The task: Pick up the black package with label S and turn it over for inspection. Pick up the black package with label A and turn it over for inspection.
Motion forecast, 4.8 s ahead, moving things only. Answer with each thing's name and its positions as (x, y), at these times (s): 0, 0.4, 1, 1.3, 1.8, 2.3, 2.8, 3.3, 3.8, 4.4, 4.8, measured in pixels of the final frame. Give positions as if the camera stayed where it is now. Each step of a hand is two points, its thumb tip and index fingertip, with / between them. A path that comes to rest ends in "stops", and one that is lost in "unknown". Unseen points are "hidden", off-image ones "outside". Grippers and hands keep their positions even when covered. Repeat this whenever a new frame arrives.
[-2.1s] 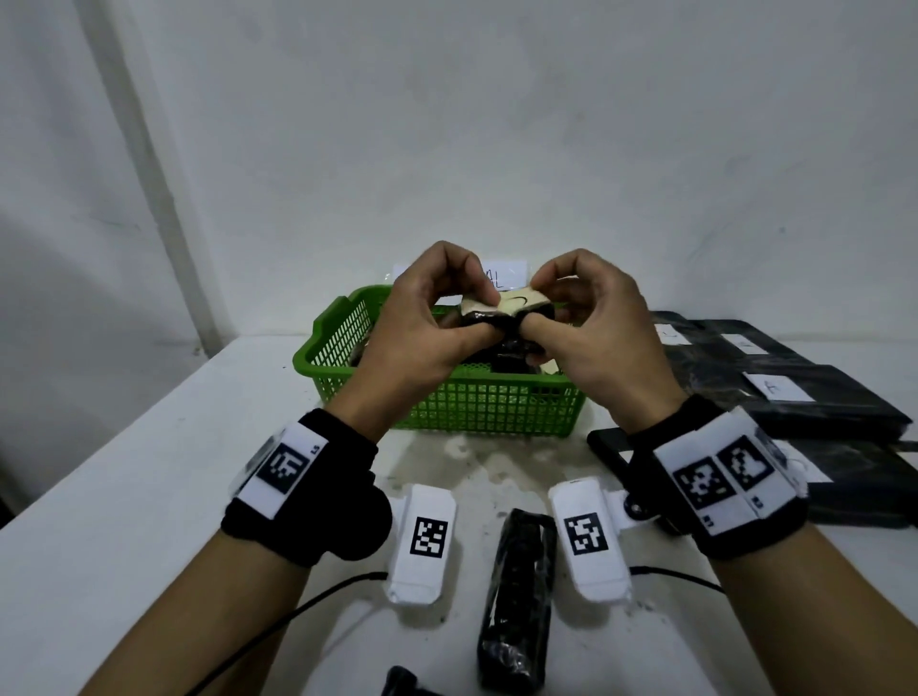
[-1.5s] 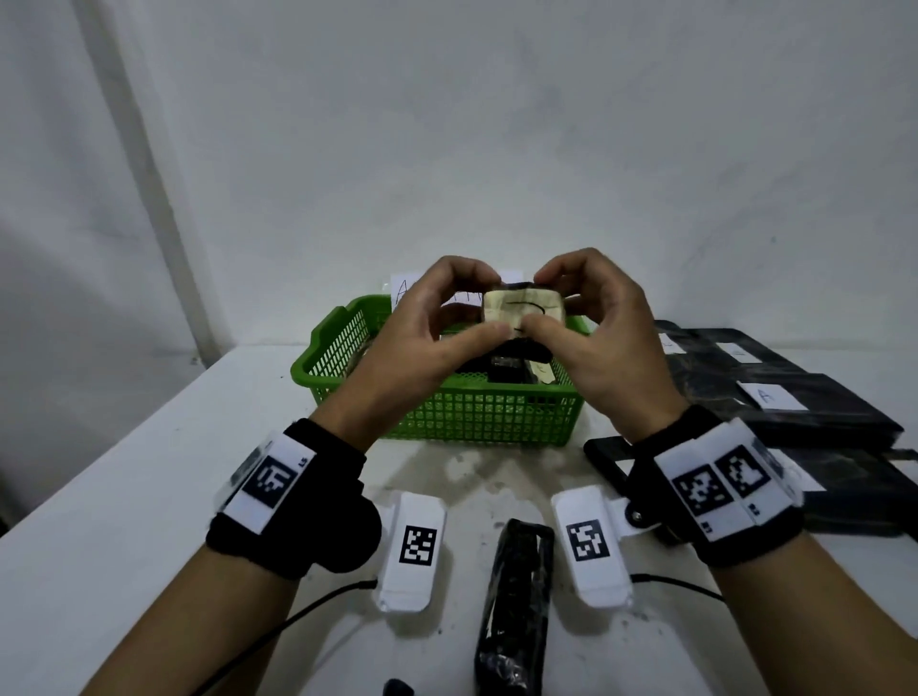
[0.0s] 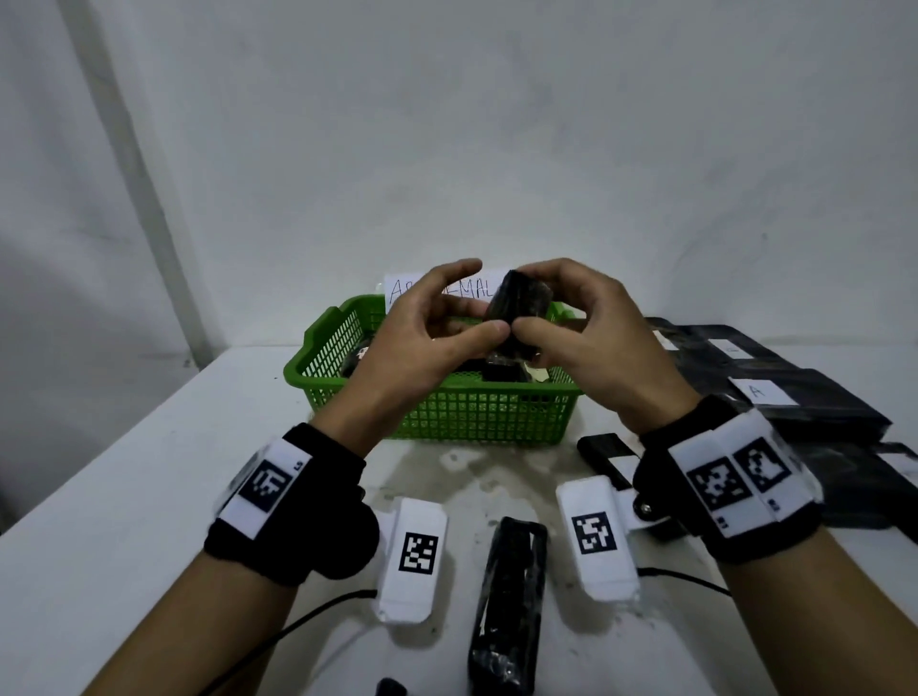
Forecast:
small black package with cream label: (518, 309) (507, 317) (523, 309) (536, 328) (512, 319) (507, 333) (465, 322) (348, 462) (352, 476) (428, 326) (436, 368)
left hand: (499, 325)/(485, 266) (504, 343)/(492, 276) (491, 307)/(485, 273) (499, 332)/(506, 302) (484, 332)/(490, 309) (476, 329)/(469, 282) (442, 323)/(430, 294) (374, 329)/(371, 319) (339, 347)/(348, 339) (377, 342)/(383, 346) (381, 342)/(383, 347)
right hand: (511, 317)/(509, 272) (519, 291)/(510, 276) (509, 307)/(506, 255) (517, 283)/(515, 261) (514, 316)/(520, 282) (523, 302)/(508, 280) (479, 339)/(483, 291) (417, 357)/(421, 351) (378, 467)/(374, 459) (445, 335)/(441, 318) (450, 382)/(448, 363)

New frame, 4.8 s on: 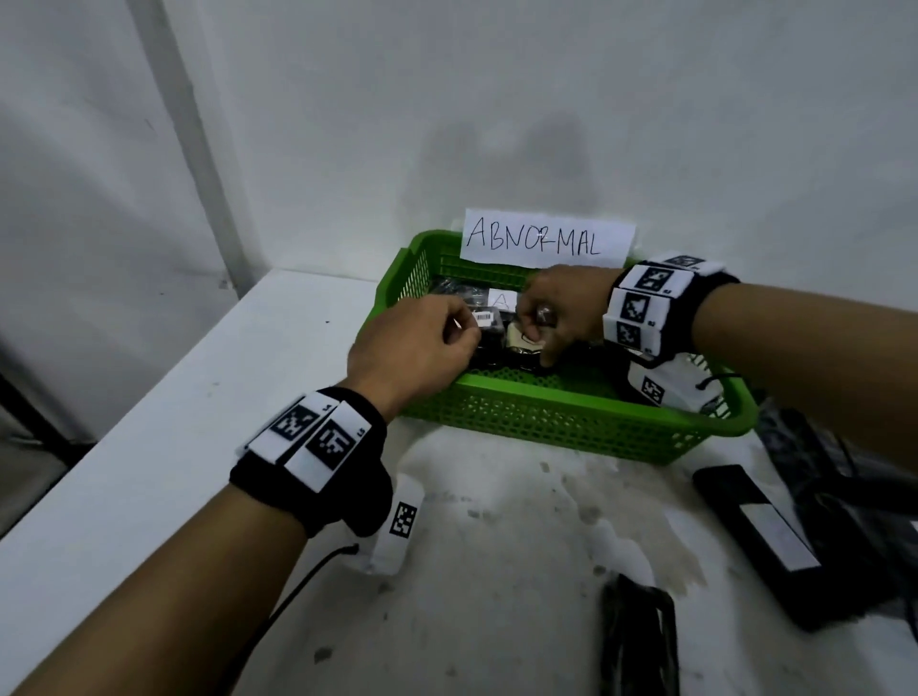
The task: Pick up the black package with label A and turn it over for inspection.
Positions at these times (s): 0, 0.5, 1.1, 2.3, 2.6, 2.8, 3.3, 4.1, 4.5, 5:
long narrow black package labeled A: (638, 641) (638, 641) (606, 652) (766, 370) (772, 367) (786, 368) (804, 370) (779, 374) (771, 382) (776, 369)
left hand: (476, 318)/(474, 321) (526, 317)/(533, 318) (671, 662)/(640, 572) (745, 389)/(739, 341) (748, 375)/(746, 331) (786, 346)/(775, 340) (806, 375)/(787, 337) (759, 363)/(750, 346) (754, 382)/(767, 379) (742, 394)/(756, 344)
right hand: (541, 364)/(539, 341) (643, 337)/(674, 324) (724, 607)/(762, 608) (792, 378)/(801, 344) (798, 381)/(828, 357) (870, 379)/(828, 346) (844, 387)/(851, 355) (811, 402)/(839, 339) (800, 377)/(835, 374) (797, 382)/(813, 337)

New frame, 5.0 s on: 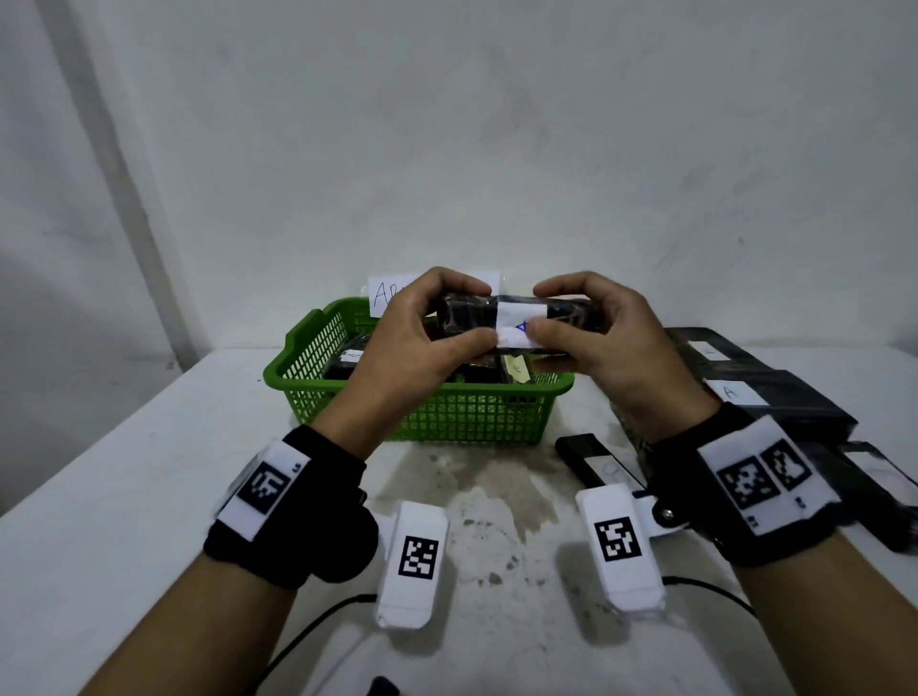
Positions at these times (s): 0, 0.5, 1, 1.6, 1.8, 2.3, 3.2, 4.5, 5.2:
long narrow black package labeled A: (519, 320) (528, 309) (536, 310) (526, 302) (536, 317) (529, 316) (518, 303) (476, 319) (381, 339)
left hand: (494, 336)/(486, 299) (496, 313)/(501, 290) (506, 312)/(519, 299) (506, 331)/(512, 296) (511, 348)/(513, 320) (504, 358)/(507, 311) (505, 330)/(501, 289) (436, 324)/(463, 302) (323, 305)/(333, 299)
right hand: (525, 323)/(533, 295) (538, 312)/(557, 264) (519, 341)/(533, 275) (528, 303)/(560, 236) (531, 314)/(546, 266) (576, 261)/(526, 288) (515, 326)/(543, 234) (538, 301)/(548, 256) (404, 349)/(401, 322)

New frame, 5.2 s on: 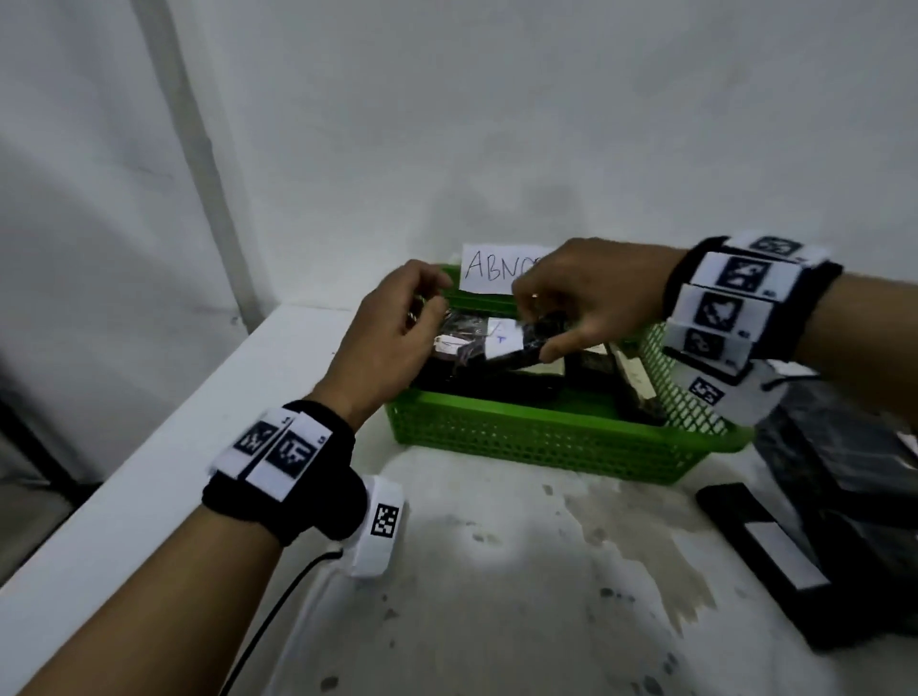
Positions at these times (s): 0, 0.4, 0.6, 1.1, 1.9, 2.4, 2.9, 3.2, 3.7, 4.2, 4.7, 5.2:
long narrow black package labeled A: (505, 344) (451, 379) (450, 384) hidden hidden hidden hidden hidden hidden hidden hidden hidden
boxy black package labeled A: outside outside outside outside outside (746, 608) (814, 422) (832, 392) (833, 409) (875, 445) (847, 432) (847, 426)
left hand: (439, 297)/(451, 289) (410, 292)/(434, 300) (420, 297)/(442, 306) (619, 488)/(597, 491) (624, 693)/(609, 655) (700, 548)/(676, 517) (699, 420)/(687, 328) (759, 365)/(718, 282) (743, 383)/(722, 304) (761, 375)/(762, 310) (759, 324)/(747, 301) (752, 389)/(744, 329)
right hand: (533, 361)/(532, 326) (472, 402)/(474, 380) (466, 401)/(470, 390) (603, 457)/(609, 447) outside/(633, 651) (734, 501)/(692, 502) (827, 383)/(783, 353) (809, 374)/(794, 322) (773, 377)/(830, 326) (797, 367)/(805, 343) (802, 397)/(836, 314) (779, 383)/(796, 321)

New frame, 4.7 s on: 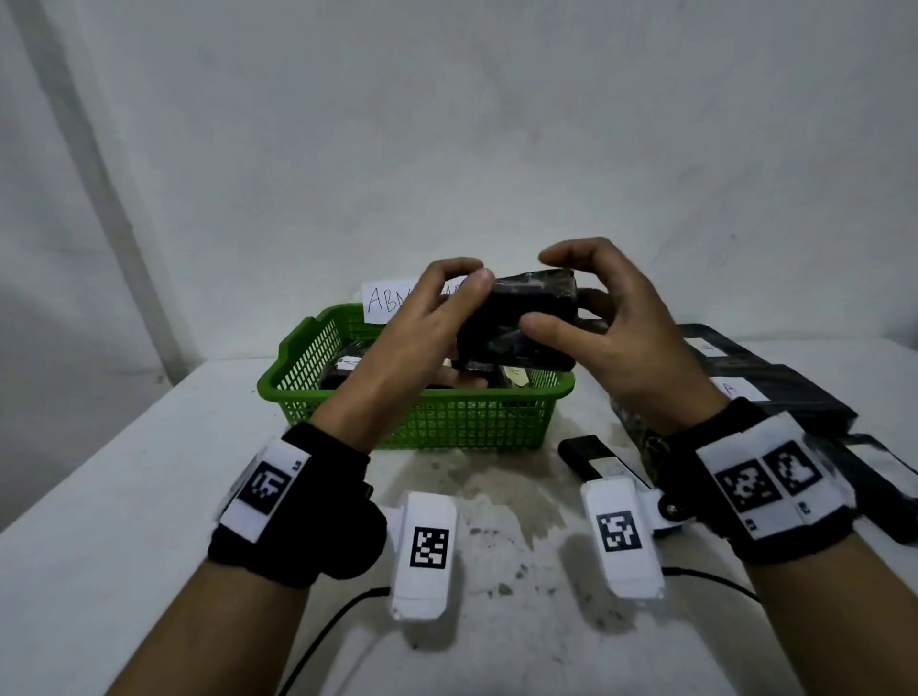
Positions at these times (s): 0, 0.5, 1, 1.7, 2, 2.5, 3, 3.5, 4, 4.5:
boxy black package labeled A: (518, 320) (523, 320) (519, 313) (526, 334) (526, 320) (529, 320) (521, 314) (533, 305) (540, 300) (545, 318)
left hand: (487, 274)/(495, 267) (504, 323)/(487, 282) (490, 286)/(491, 272) (502, 336)/(497, 305) (494, 290)/(495, 270) (510, 330)/(498, 288) (490, 293)/(495, 275) (490, 294)/(506, 262) (504, 314)/(493, 266) (521, 345)/(510, 281)
right hand: (523, 317)/(539, 264) (526, 318)/(534, 277) (517, 332)/(541, 260) (530, 321)/(545, 310) (526, 325)/(542, 269) (529, 314)/(539, 299) (529, 309)/(558, 273) (527, 317)/(569, 253) (539, 294)/(545, 250) (536, 305)/(549, 260)

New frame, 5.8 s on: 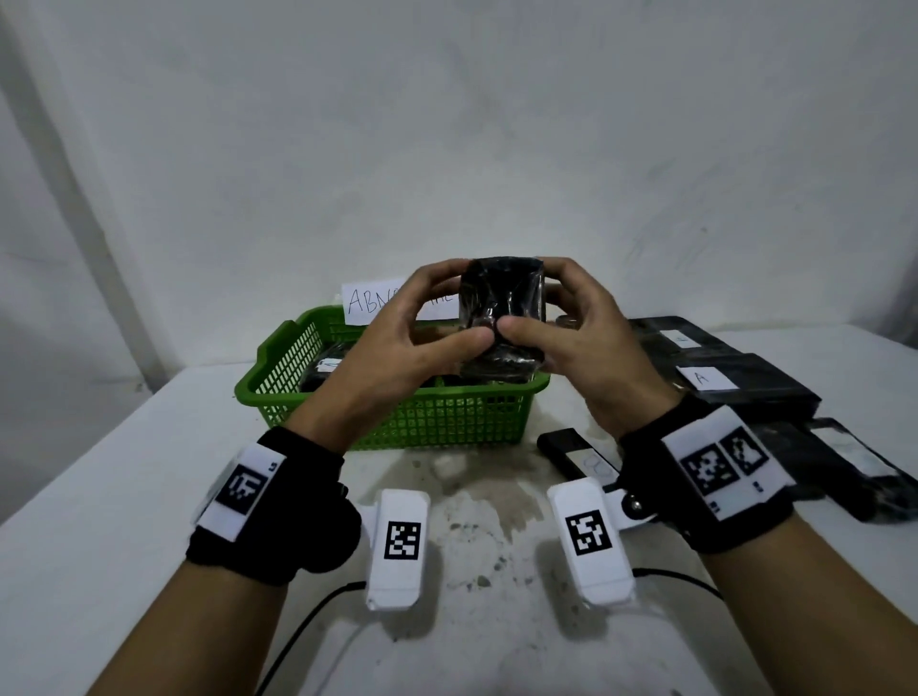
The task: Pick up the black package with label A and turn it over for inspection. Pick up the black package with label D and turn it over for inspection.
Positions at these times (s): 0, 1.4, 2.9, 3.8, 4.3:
boxy black package labeled A: (502, 316) (436, 323) (463, 367) stops
slim flat black package with white label (D/B): (582, 459) (582, 459) (586, 462) (557, 308) (525, 282)
left hand: (489, 328)/(476, 257) (407, 322)/(407, 306) (576, 460)/(552, 456) (518, 324)/(518, 296) (497, 301)/(482, 278)
right hand: (498, 311)/(514, 270) (443, 359)/(441, 297) (597, 511)/(602, 469) (578, 313)/(587, 276) (541, 279)/(545, 266)

